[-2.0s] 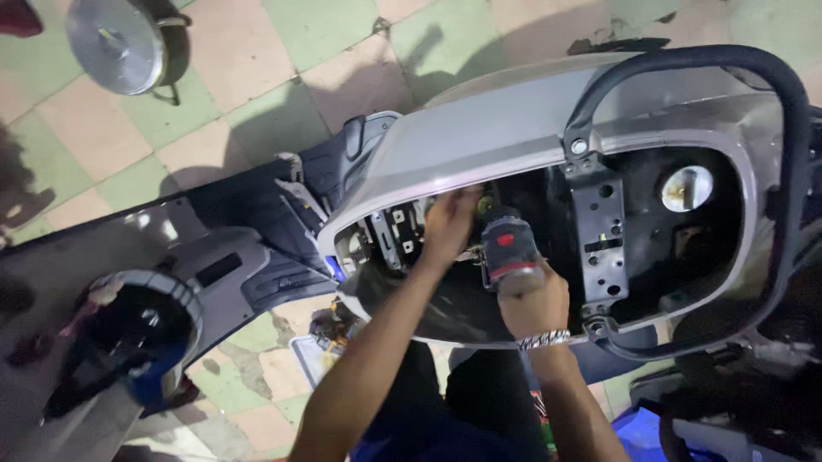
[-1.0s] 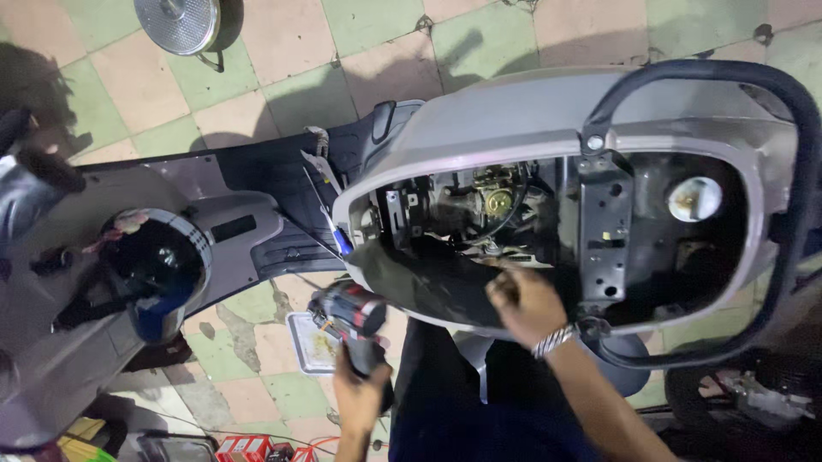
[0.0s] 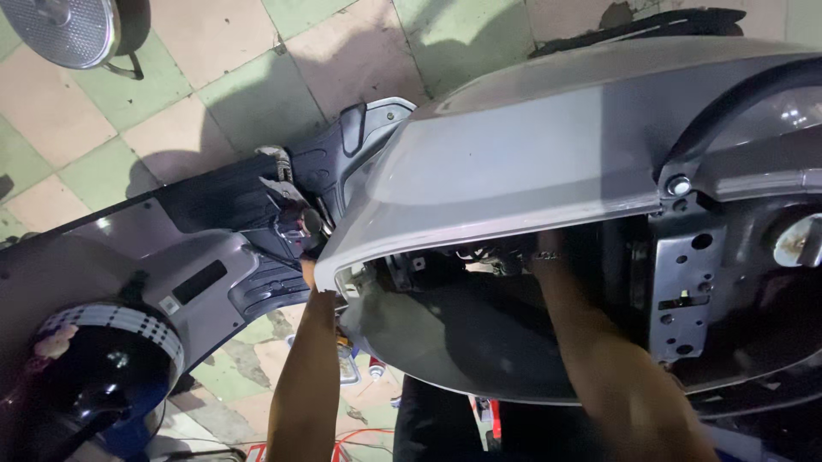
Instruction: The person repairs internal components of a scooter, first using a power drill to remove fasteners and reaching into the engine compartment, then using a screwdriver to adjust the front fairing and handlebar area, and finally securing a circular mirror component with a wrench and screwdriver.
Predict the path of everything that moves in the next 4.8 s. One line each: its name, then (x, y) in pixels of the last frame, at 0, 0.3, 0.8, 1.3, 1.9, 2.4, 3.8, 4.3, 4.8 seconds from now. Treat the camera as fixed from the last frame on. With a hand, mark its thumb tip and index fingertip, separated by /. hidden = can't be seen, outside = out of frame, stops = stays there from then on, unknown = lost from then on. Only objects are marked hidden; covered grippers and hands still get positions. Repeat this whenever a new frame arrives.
left hand: (346, 251)/(336, 242) (307, 264)/(286, 258) (438, 310)/(432, 291) (463, 217)/(463, 190) (466, 170)/(460, 160) (455, 176)/(450, 168) (467, 178)/(461, 170) (489, 163)/(481, 154) (487, 166)/(479, 157)
right hand: (548, 205)/(525, 202) (553, 200)/(531, 203) (509, 150)/(512, 151) (530, 194)/(525, 187) (510, 136)/(519, 136) (528, 108)/(541, 108) (509, 113)/(520, 108) (495, 121)/(505, 114) (487, 126)/(495, 118)

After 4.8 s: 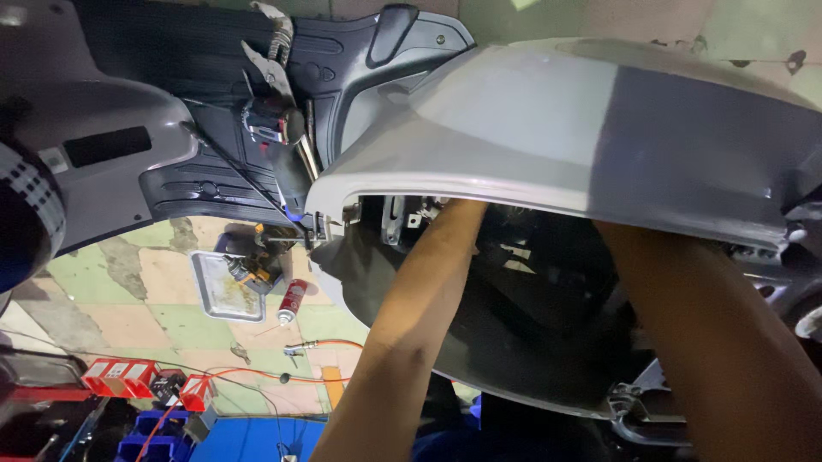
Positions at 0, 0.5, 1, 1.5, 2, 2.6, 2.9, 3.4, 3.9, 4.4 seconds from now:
left hand: (517, 144)/(509, 131) (514, 142)/(507, 130) (528, 148)/(521, 134) (529, 149)/(521, 134) (526, 149)/(519, 133) (542, 313)/(518, 283) (584, 388)/(562, 368) (581, 400)/(553, 378) stops
right hand: (540, 101)/(548, 97) (533, 101)/(540, 95) (525, 104)/(532, 97) (521, 108)/(527, 98) (520, 110)/(525, 99) (545, 254)/(547, 236) (596, 368)/(584, 335) (580, 375)/(580, 350) stops

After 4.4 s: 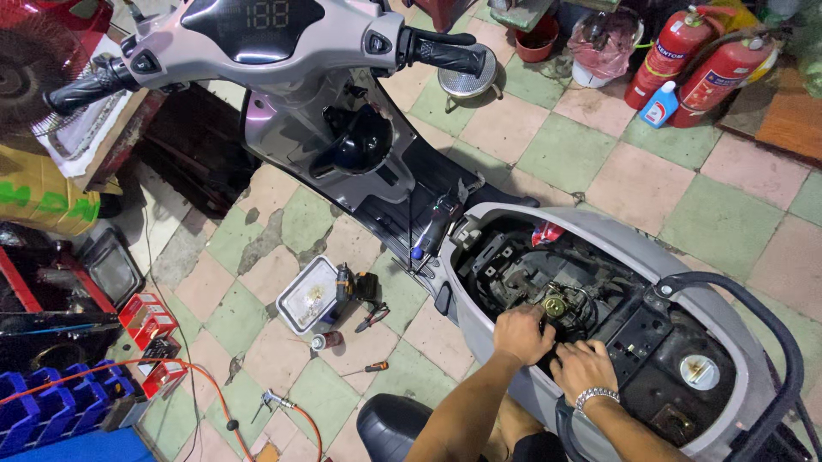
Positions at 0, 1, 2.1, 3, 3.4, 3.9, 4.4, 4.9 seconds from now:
black rubber throttle grip: (446, 56) (446, 56) (446, 56) (446, 56) (452, 45) (450, 23) (470, 75) (476, 62)
left hand: (550, 328)/(540, 316) (548, 326)/(539, 314) (719, 394)/(679, 382) (523, 61)/(497, 83) (436, 31)/(426, 71) (425, 34)/(410, 67) (481, 82)/(452, 114) (424, 81)/(419, 92)

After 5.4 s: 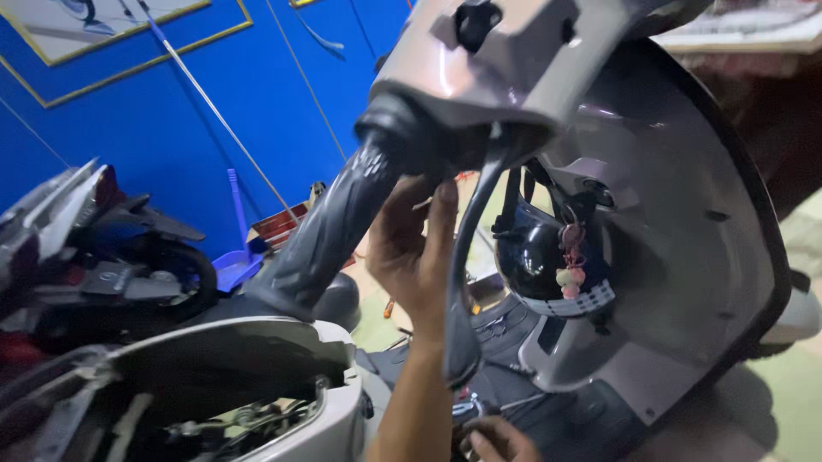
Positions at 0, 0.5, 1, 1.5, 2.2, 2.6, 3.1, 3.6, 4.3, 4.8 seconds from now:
black rubber throttle grip: (327, 228) (327, 228) (327, 228) (327, 228) (324, 205) (276, 155) (233, 106) (244, 126) (295, 181) (300, 181)
left hand: (445, 196)/(423, 181) (443, 195)/(429, 175) (442, 145)/(337, 116) (477, 155)/(419, 132) (345, 197)/(383, 243) (294, 134)/(341, 198) (289, 107)/(330, 118) (298, 119)/(340, 126) (341, 171)/(370, 169) (339, 162)/(364, 160)
right hand: (475, 428)/(467, 419) (490, 434)/(484, 424) (530, 443)/(524, 427) (547, 415)/(541, 403) (388, 50)/(392, 78) (411, 135)/(407, 146) (409, 128)/(401, 150) (397, 65)/(378, 80) (417, 55)/(408, 71) (377, 30)/(387, 23)

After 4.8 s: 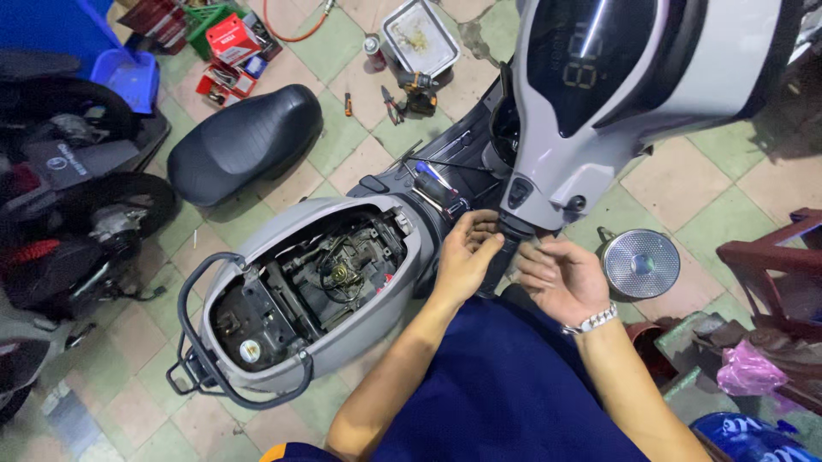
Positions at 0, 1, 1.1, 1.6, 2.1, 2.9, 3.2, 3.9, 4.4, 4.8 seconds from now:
left hand: (502, 237)/(497, 216) (509, 242)/(502, 229) (518, 249)/(502, 229) (521, 249)/(493, 213) (534, 237)/(493, 214) (527, 251)/(493, 212) (520, 258)/(497, 239) (479, 247)/(483, 252) (451, 203)/(443, 195) (431, 162)/(415, 154)
right hand: (549, 243)/(560, 257) (556, 247)/(561, 259) (556, 249)/(559, 256) (544, 252)/(534, 231) (538, 254)/(531, 235) (543, 253)/(532, 234) (545, 247)/(534, 237) (541, 245)/(532, 241) (511, 307)/(508, 315) (487, 323)/(488, 325)

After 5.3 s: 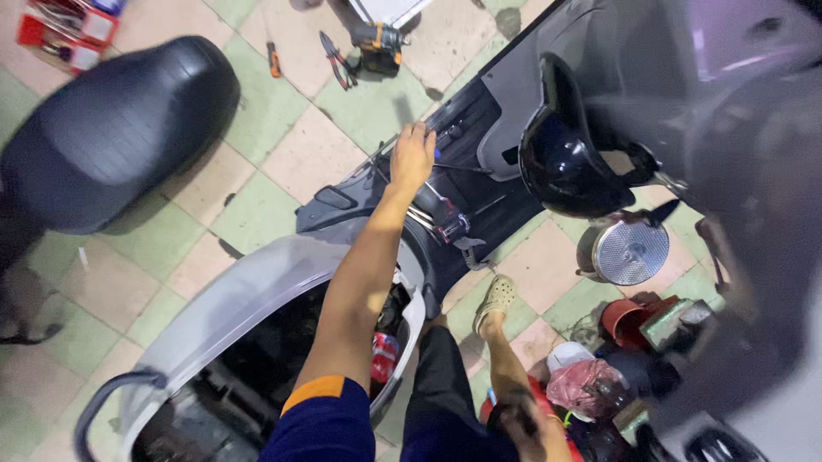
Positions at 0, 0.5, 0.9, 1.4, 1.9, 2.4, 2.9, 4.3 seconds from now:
blue-handled screwdriver: (435, 154) (550, 410) (619, 363) (564, 311) (639, 367) (627, 353) (639, 354) (661, 380)
left hand: (433, 136)/(422, 127) (557, 400)/(549, 381) (595, 344)/(578, 328) (580, 329)/(566, 324) (648, 370)/(641, 362) (635, 358)/(631, 348) (643, 359)/(639, 350) (651, 392)/(628, 385)
right hand: (503, 415)/(504, 394) (559, 377)/(541, 370) (614, 370)/(593, 352) (527, 254)/(513, 241) (562, 268)/(547, 259) (545, 254)/(530, 246) (550, 256)/(546, 242) (560, 277)/(565, 265)

